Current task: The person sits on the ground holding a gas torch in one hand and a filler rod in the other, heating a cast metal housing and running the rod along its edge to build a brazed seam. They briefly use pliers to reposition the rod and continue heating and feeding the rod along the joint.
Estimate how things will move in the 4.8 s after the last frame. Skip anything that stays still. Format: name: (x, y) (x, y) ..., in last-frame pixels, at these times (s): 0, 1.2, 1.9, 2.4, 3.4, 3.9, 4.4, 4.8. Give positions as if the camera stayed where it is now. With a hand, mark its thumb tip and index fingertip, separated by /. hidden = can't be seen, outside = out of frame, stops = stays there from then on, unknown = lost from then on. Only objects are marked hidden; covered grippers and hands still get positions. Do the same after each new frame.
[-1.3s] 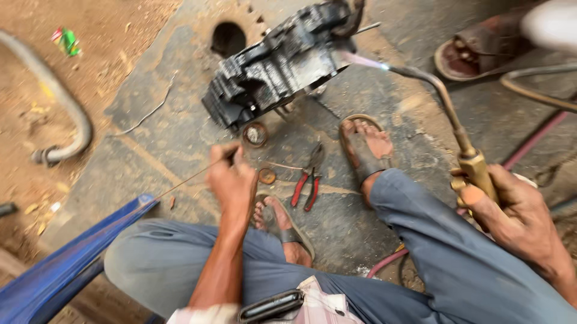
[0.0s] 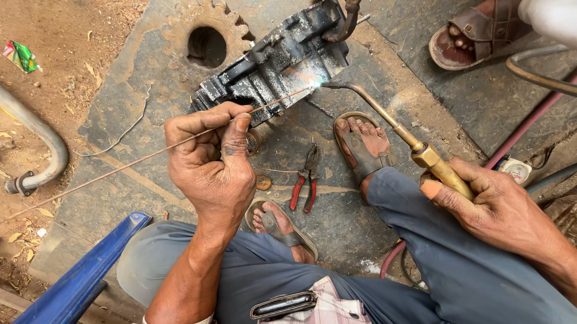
long thin copper filler rod: (158, 154) (163, 157) (164, 159) (166, 159) (167, 164) (167, 167) stops
left hand: (243, 120)/(219, 120) (247, 122)/(224, 127) (246, 122)/(224, 127) (251, 122)/(231, 127) (251, 124)/(229, 130) (249, 125)/(227, 133) (252, 126)/(232, 132) (253, 125)/(231, 129)

